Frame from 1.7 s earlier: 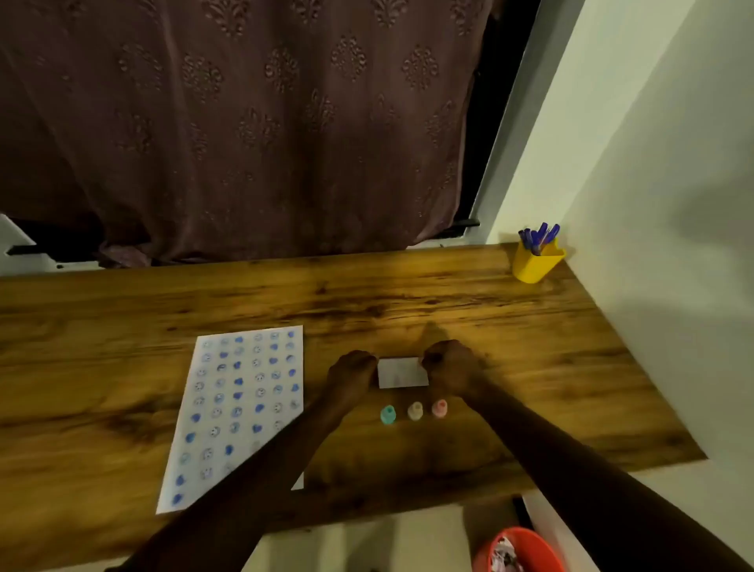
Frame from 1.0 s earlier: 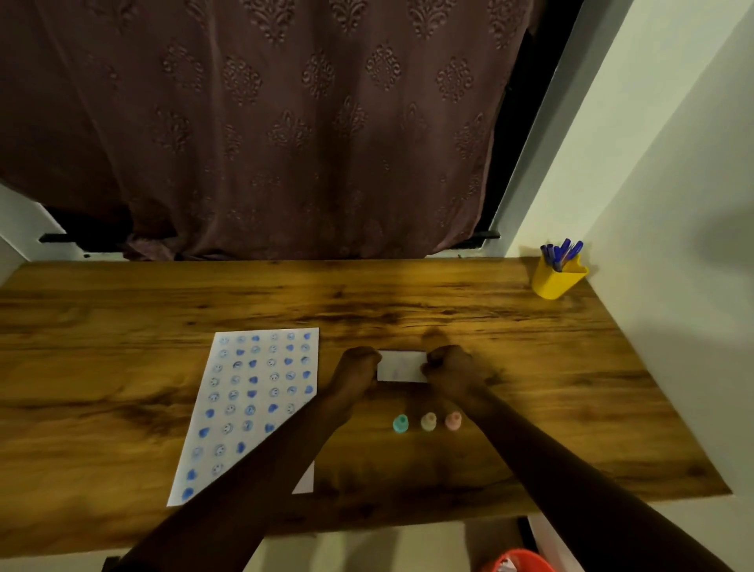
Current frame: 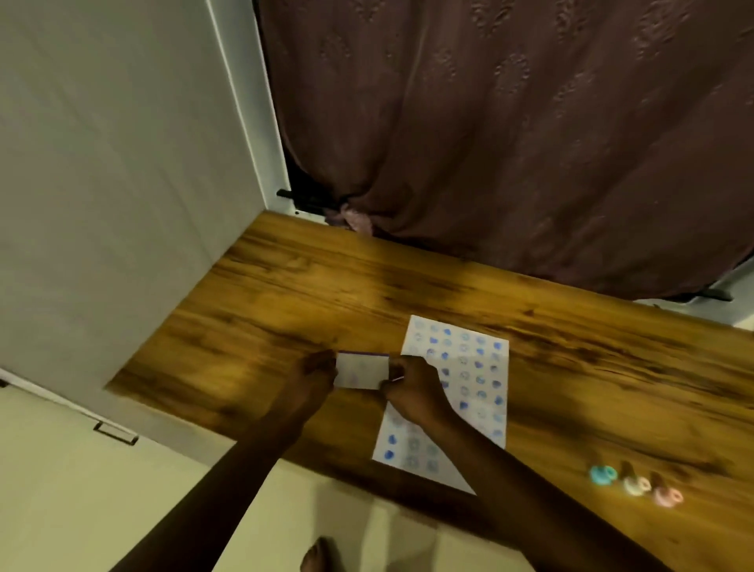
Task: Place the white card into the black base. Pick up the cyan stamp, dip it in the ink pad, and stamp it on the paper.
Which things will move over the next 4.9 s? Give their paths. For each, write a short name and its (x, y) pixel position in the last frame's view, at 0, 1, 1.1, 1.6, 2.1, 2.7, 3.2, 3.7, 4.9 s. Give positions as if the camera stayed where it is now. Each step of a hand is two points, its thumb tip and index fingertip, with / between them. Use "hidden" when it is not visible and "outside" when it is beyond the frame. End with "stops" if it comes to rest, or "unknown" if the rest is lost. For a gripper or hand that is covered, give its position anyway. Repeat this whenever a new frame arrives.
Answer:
ink pad with white lid: (362, 370) (337, 389) (337, 388) (336, 386) (339, 376) stops
cyan stamp: (603, 475) (603, 475) (603, 475) (603, 475) (603, 475) (603, 475) (603, 475) (603, 475) (576, 450)
left hand: (331, 372)/(346, 364) (307, 393)/(304, 381) (309, 399)/(304, 380) (310, 391)/(311, 369) (314, 383)/(320, 360) (319, 384)/(323, 367) (320, 377)/(319, 351) (449, 400)/(452, 371) (547, 455)/(551, 439)
right hand: (381, 385)/(385, 365) (351, 405)/(343, 368) (350, 404)/(343, 370) (350, 372)/(343, 367) (357, 368)/(354, 352) (362, 369)/(365, 354) (373, 355)/(377, 351) (495, 393)/(494, 387) (590, 445)/(591, 461)

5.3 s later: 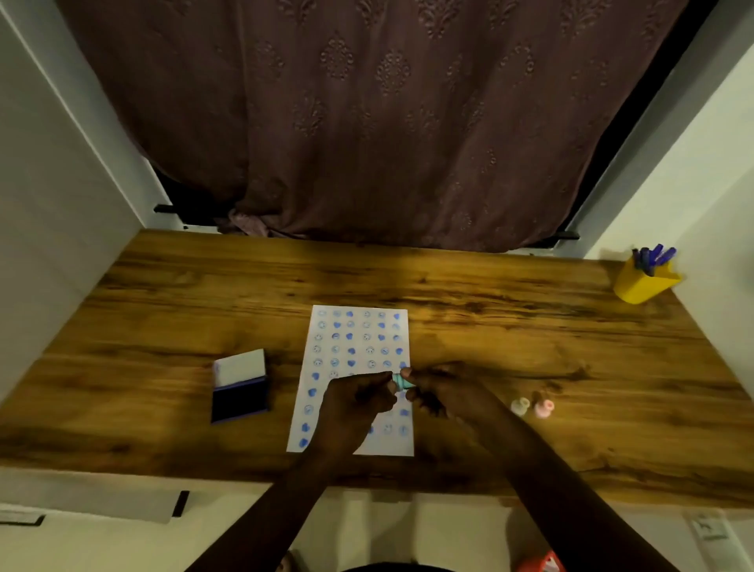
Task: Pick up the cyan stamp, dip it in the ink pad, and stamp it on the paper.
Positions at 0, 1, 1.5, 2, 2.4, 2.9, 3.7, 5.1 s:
cyan stamp: (402, 381) (252, 387) (254, 393) (256, 390) (291, 369) (377, 437) (373, 440) (450, 407)
left hand: (391, 389)/(389, 370) (175, 399)/(181, 402) (187, 393)/(191, 398) (198, 387)/(204, 385) (254, 398)/(247, 387) (312, 402)/(308, 401) (319, 395)/(318, 391) (433, 409)/(437, 397)
right hand: (403, 370)/(404, 377) (241, 387)/(251, 378) (258, 398)/(260, 395) (253, 395)/(257, 374) (287, 368)/(294, 376) (368, 437)/(377, 442) (365, 441)/(377, 434) (456, 409)/(452, 402)

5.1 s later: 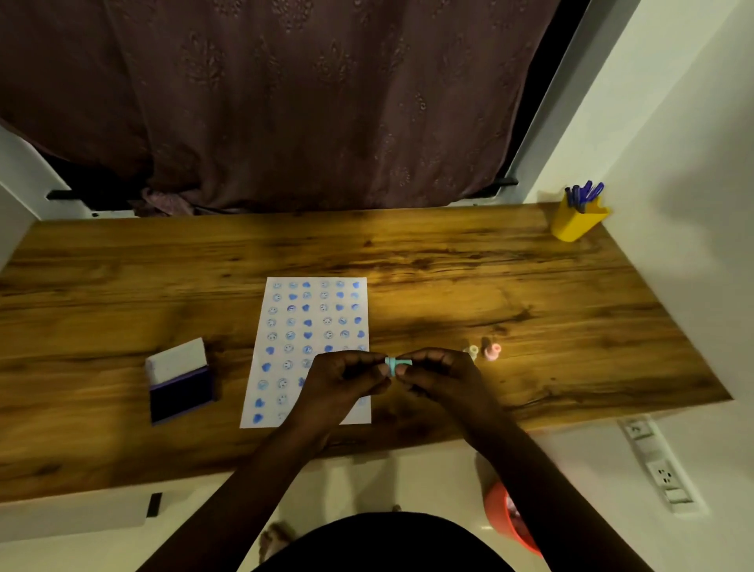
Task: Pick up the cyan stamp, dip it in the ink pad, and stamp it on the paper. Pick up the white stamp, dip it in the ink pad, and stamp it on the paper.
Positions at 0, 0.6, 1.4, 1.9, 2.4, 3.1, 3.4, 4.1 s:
cyan stamp: (397, 366) (435, 337) (438, 320) stops
white stamp: (472, 351) (472, 351) (472, 351) (470, 352) (384, 353) (255, 355) (202, 379) (193, 391)
left hand: (380, 371)/(384, 358) (414, 366)/(405, 343) (404, 368)/(407, 357) (421, 369)/(425, 359) (383, 361)/(381, 334) (209, 378)/(211, 370) (123, 386)/(132, 376) (122, 382)/(129, 371)
right hand: (401, 367)/(398, 361) (434, 342)/(437, 336) (454, 326)/(448, 298) (469, 347)/(465, 344) (388, 344)/(389, 355) (247, 359)/(247, 350) (187, 376)/(196, 370) (198, 392)/(200, 394)

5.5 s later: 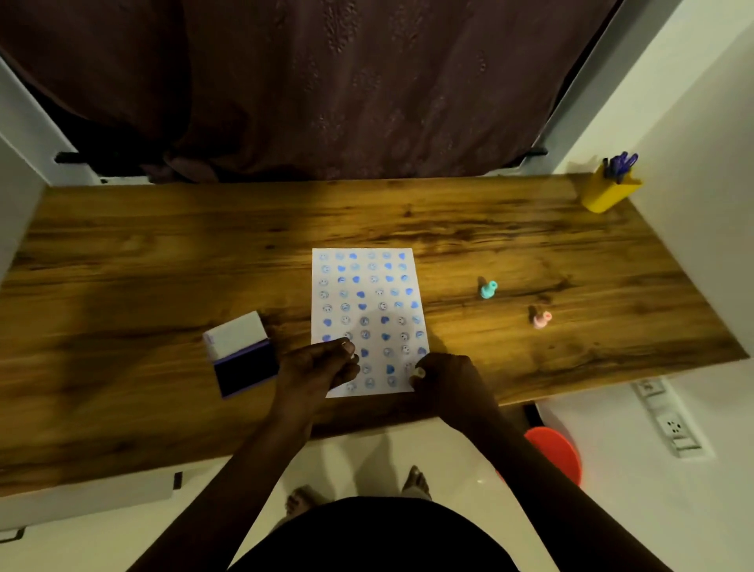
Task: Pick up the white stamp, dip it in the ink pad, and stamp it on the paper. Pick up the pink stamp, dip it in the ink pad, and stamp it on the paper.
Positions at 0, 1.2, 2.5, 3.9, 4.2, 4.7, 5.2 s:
white stamp: (417, 374) (435, 344) (505, 321) (497, 308) stops
pink stamp: (542, 318) (542, 318) hidden (546, 318) (535, 323) (466, 336) (407, 341)
left hand: (351, 347)/(351, 345) (388, 356)/(381, 341) (496, 352)/(483, 337) (476, 349)/(470, 338) (471, 349)/(472, 334) (454, 346)/(455, 325) (394, 354)/(384, 339)
right hand: (415, 376)/(418, 372) (432, 346)/(438, 352) (505, 319)/(508, 319) (535, 320)/(541, 307) (533, 318)/(541, 323) (466, 322)/(470, 345) (413, 343)/(405, 332)

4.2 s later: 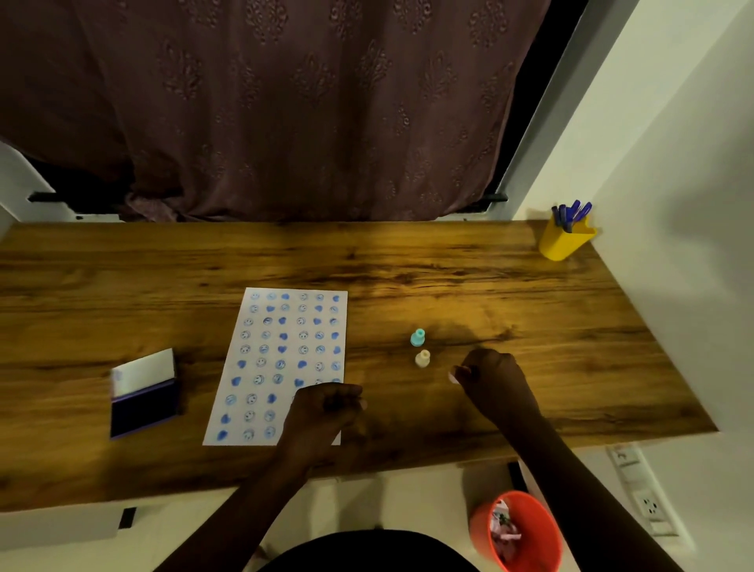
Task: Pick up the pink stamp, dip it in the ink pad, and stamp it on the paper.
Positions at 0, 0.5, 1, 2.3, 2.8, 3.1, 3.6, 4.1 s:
pink stamp: (456, 376) (348, 390) (270, 392) (80, 414) (83, 417) (86, 402) (261, 396) (323, 431)
left hand: (366, 402)/(366, 386) (340, 398)/(340, 376) (273, 403)/(271, 386) (51, 442)/(63, 442) (65, 440)/(64, 434) (85, 431)/(82, 424) (212, 422)/(207, 420) (258, 417)/(255, 411)
right hand: (452, 371)/(462, 377) (357, 373)/(362, 398) (290, 393)/(288, 380) (111, 412)/(128, 395) (121, 416)/(132, 399) (115, 404)/(135, 396) (285, 398)/(286, 397) (333, 424)/(341, 431)

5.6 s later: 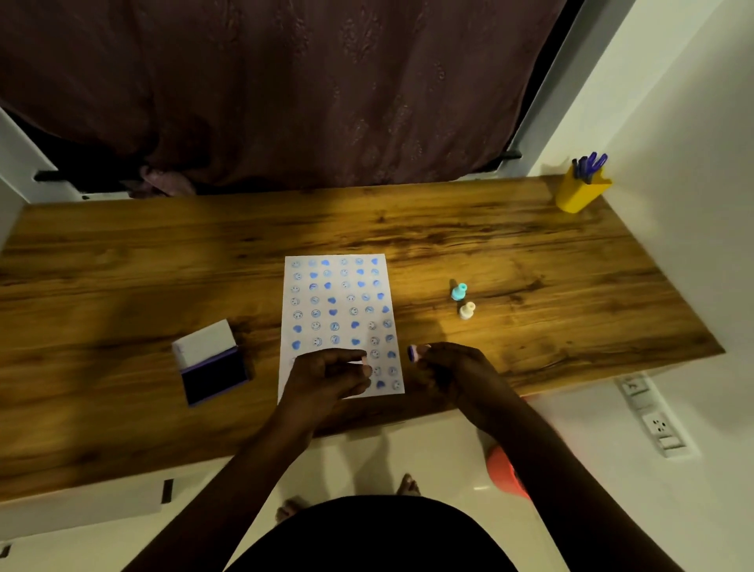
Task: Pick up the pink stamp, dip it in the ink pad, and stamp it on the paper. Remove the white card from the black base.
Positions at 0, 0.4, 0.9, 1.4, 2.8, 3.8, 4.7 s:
pink stamp: (416, 353) (423, 357) (444, 357) (485, 334) (483, 332) (469, 334) (469, 334)
left hand: (370, 372)/(365, 357) (412, 368)/(414, 346) (446, 360)/(444, 346) (443, 353)/(436, 338) (402, 353)/(394, 342) (181, 373)/(182, 367) (178, 375)/(178, 356)
right hand: (423, 351)/(415, 357) (430, 359)/(422, 350) (455, 352)/(445, 349) (487, 328)/(487, 333) (479, 333)/(484, 320) (254, 328)/(254, 327) (235, 339)/(233, 331)

